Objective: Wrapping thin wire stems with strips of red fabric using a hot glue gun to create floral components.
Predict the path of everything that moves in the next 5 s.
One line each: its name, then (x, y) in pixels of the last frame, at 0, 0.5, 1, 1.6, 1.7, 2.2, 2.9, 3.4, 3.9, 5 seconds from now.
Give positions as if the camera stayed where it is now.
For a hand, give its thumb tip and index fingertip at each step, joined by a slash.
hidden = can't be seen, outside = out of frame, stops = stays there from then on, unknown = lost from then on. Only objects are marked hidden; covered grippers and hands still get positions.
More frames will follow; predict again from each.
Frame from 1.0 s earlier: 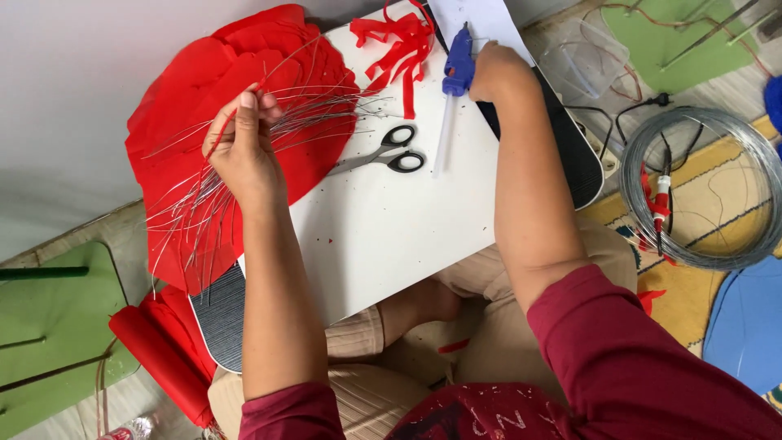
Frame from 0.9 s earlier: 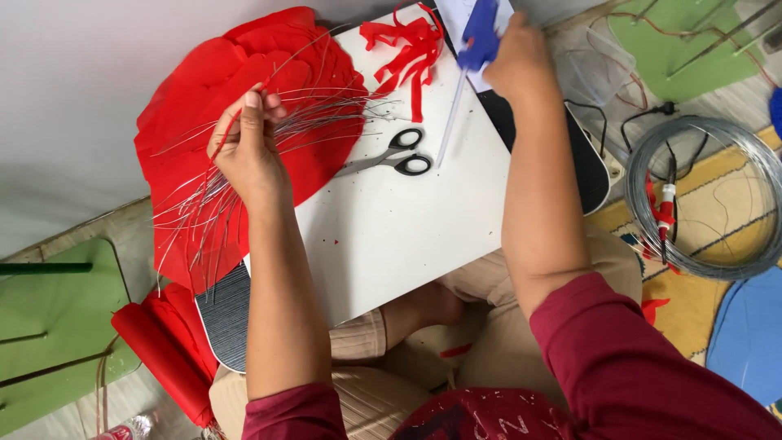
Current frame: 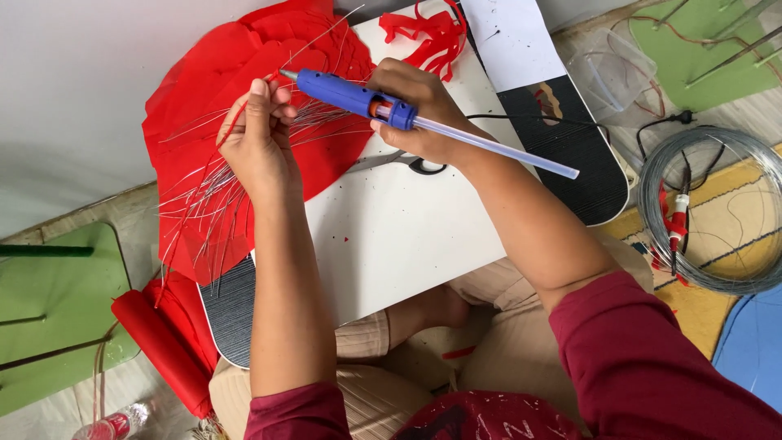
right hand: (372, 122)/(372, 105) (379, 118)/(375, 102) (379, 122)/(371, 105) (376, 120)/(382, 107) (372, 118)/(380, 105) (373, 121)/(386, 106) (372, 126)/(382, 115) (379, 118)/(392, 107) (378, 122)/(393, 112) (383, 117)/(390, 104)

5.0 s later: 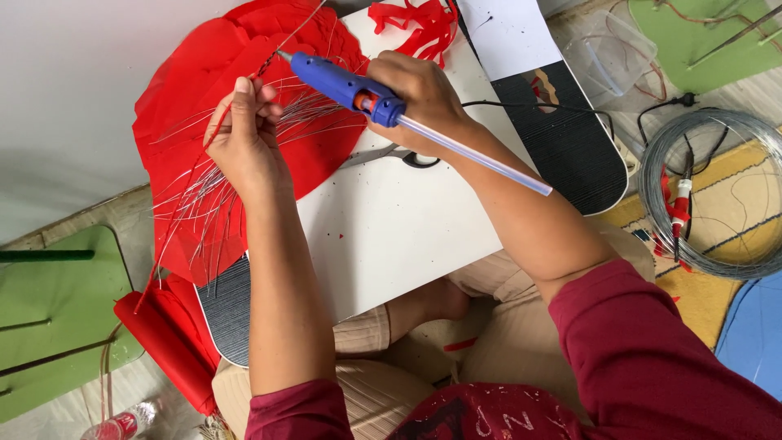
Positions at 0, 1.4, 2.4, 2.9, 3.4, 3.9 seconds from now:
blue hot glue gun: (343, 87) (462, 22) (484, 47) stops
wire stem with red fabric strip: (253, 78) (222, 78) (312, 88) (322, 95) (336, 106) (375, 138)
left hand: (242, 84)/(258, 82) (210, 87)/(228, 85) (307, 88)/(319, 92) (320, 90)/(323, 94) (342, 110)/(344, 106) (368, 127)/(396, 134)
right hand: (373, 110)/(378, 96) (481, 56)/(501, 8) (364, 70)/(348, 81) (365, 72)/(363, 92) (362, 87)/(372, 92) (398, 138)/(391, 146)

